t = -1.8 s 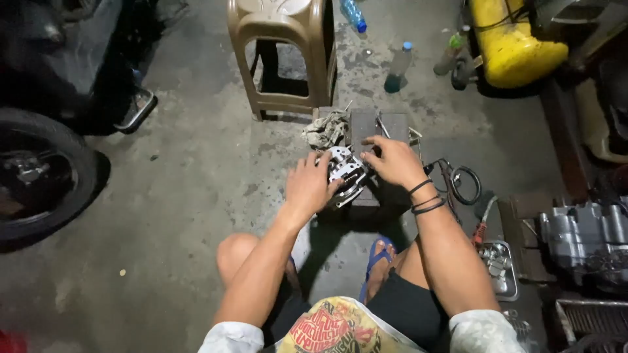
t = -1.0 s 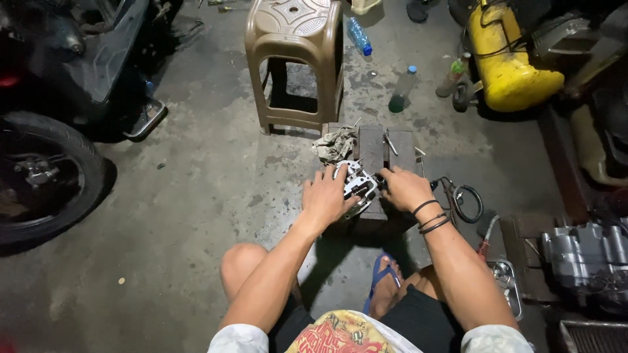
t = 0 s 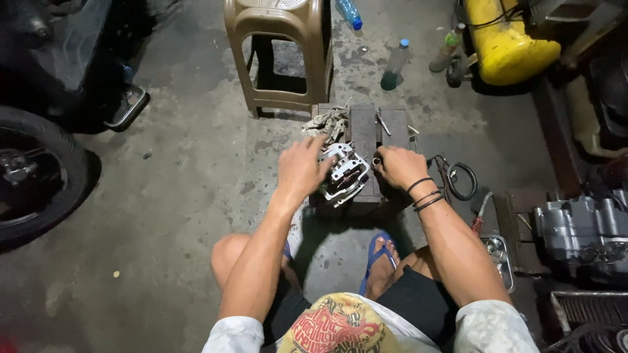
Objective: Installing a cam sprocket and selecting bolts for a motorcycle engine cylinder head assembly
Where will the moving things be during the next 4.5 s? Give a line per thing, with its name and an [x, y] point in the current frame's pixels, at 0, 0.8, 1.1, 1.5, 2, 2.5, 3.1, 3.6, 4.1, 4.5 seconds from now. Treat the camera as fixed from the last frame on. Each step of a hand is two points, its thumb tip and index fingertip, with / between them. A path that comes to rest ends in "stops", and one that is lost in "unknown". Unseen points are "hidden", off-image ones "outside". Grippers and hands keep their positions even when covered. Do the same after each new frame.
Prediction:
left hand: [334, 161]/[328, 138] [315, 170]/[312, 168] [322, 182]/[316, 178] [323, 176]/[318, 177] [320, 181]/[316, 179] [323, 186]/[306, 168] [327, 186]/[315, 167] [322, 185]/[308, 164] [325, 190]/[312, 165] [332, 191]/[315, 163]
right hand: [381, 167]/[381, 157] [374, 160]/[374, 147] [368, 169]/[366, 159] [367, 166]/[366, 160] [367, 167]/[365, 157] [367, 168]/[364, 158] [366, 168]/[363, 160] [355, 169]/[362, 157] [363, 171]/[363, 157] [353, 176]/[357, 158]

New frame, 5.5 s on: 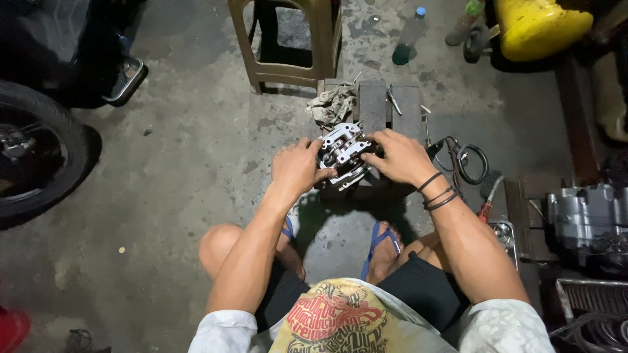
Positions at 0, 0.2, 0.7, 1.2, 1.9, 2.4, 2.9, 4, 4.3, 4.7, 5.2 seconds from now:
silver cylinder head: [344, 155] [344, 155] [344, 155] [345, 155] [350, 161] [350, 156] [350, 155] [361, 154] [350, 141] stops
toothed cam sprocket: hidden hidden hidden [364, 154] [361, 123] [401, 120] [408, 136] [404, 158] [409, 168] [410, 169] [419, 158]
short steel socket: hidden hidden hidden [385, 146] [385, 146] [385, 146] [385, 146] [390, 136] [388, 153] [392, 152] [416, 140]
left hand: [334, 175]/[320, 145] [332, 173]/[320, 145] [335, 171]/[320, 145] [336, 166]/[319, 143] [345, 122]/[344, 113] [359, 167]/[338, 130] [361, 165]/[339, 131] [368, 173]/[366, 138] [357, 162]/[357, 128] stops
right hand: [365, 156]/[367, 139] [367, 156]/[372, 135] [367, 168]/[365, 161] [377, 148]/[376, 145] [376, 126]/[375, 113] [410, 110]/[406, 108] [402, 107]/[398, 121] [391, 138]/[393, 128] [390, 155]/[395, 143] [393, 155]/[402, 152] [411, 144]/[419, 138]

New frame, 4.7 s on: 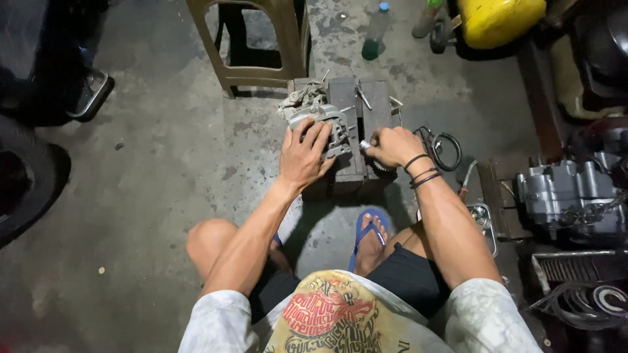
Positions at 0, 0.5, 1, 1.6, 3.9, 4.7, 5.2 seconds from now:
toothed cam sprocket: [384, 161] [392, 149] [395, 145] [367, 158] hidden hidden hidden
short steel socket: [365, 145] [387, 132] [382, 130] stops
left hand: [333, 155]/[330, 126] [333, 155]/[330, 128] [331, 159]/[329, 130] [332, 159]/[329, 128] [494, 259]/[593, 282] [319, 142]/[305, 111] [317, 162]/[306, 115]
right hand: [366, 149]/[375, 145] [382, 136]/[390, 130] [389, 125]/[396, 114] [344, 140]/[357, 111] [331, 161]/[349, 119] [334, 159]/[356, 120] [338, 160]/[354, 121]

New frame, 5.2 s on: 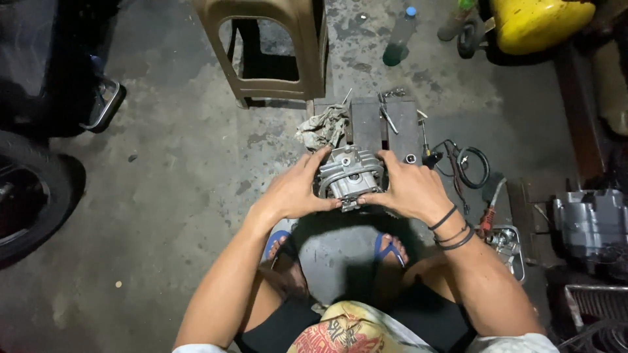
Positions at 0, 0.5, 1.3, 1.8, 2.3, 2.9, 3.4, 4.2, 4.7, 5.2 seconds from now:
silver cylinder head: [350, 176] [346, 169] [335, 153] stops
toothed cam sprocket: hidden [393, 197] [375, 162] [440, 175] [448, 155] [431, 157] [433, 106] [407, 119] stops
clear plastic tub of bolts: [392, 95] [392, 95] [392, 95] [392, 95] [392, 95] [392, 95] [392, 95] [392, 95] [392, 95] [401, 104]
left hand: [341, 207]/[328, 150] [334, 191]/[324, 148] [322, 145]/[309, 132] [331, 150]/[318, 133] [401, 158]/[404, 147] [405, 171]/[405, 152] [389, 119]/[389, 114] [373, 120]/[368, 109] [374, 122]/[367, 110] [385, 114]/[377, 101]
right hand: [363, 201]/[381, 157] [362, 183]/[378, 149] [345, 139]/[361, 126] [432, 144]/[437, 142] [463, 132]/[455, 138] [448, 158]/[455, 157] [454, 111]/[456, 105] [415, 114]/[414, 116] [423, 119]/[429, 119] [417, 114]/[419, 115]

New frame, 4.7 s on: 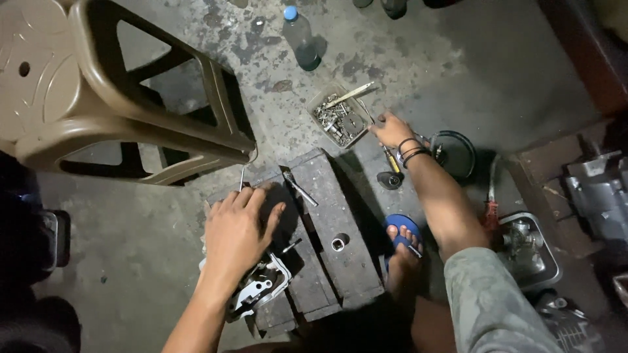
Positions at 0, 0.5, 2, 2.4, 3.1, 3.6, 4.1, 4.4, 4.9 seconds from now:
toothed cam sprocket: [354, 125] [354, 125] [363, 117] [337, 163] [329, 182] stops
clear plastic tub of bolts: [341, 117] [340, 115] [336, 114] [312, 170] [299, 191] stops
short steel rod: [302, 191] [302, 191] hidden [323, 271] [211, 215] [231, 198] [227, 201] [220, 215] [222, 216]
left hand: [279, 213]/[267, 197] [283, 205]/[270, 189] [317, 211]/[319, 204] [342, 310]/[344, 307] [207, 229]/[206, 224] [213, 226]/[225, 219] [210, 232]/[212, 224] [195, 249]/[200, 251] [206, 255]/[210, 258]
right hand: [369, 127]/[379, 119] [360, 123]/[368, 116] [389, 111]/[377, 98] [361, 148]/[349, 151] [395, 165]/[383, 141] [439, 193]/[428, 166] [470, 265]/[452, 223] [426, 292]/[410, 248] [257, 309]/[225, 266]

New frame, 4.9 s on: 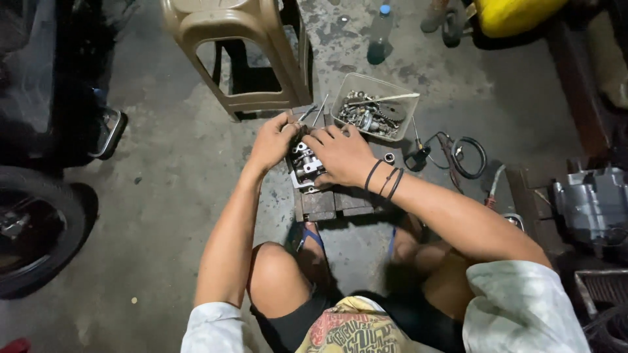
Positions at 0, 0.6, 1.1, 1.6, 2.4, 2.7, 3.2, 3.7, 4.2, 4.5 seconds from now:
silver cylinder head: [316, 163] [316, 169] [326, 182] [326, 181] [329, 184] [324, 185] stops
dirty beige rag: [297, 132] [307, 128] [264, 129] [270, 147] [267, 195] [302, 204] [375, 151] [375, 150] [308, 232] [370, 146]
left hand: [298, 126]/[297, 131] [301, 123]/[303, 124] [220, 138]/[230, 129] [232, 150]/[241, 143] [225, 194]/[237, 195] [254, 166]/[261, 179] [360, 204]/[355, 197] [357, 205]/[370, 172] [210, 195]/[230, 149] [308, 228]/[335, 175]
right hand: [316, 181]/[307, 139] [323, 185]/[310, 148] [334, 207]/[321, 166] [337, 200]/[320, 157] [332, 196]/[318, 156] [339, 178]/[333, 139] [361, 152]/[358, 143] [369, 160]/[375, 148] [302, 252]/[302, 239] [368, 158]/[364, 145]

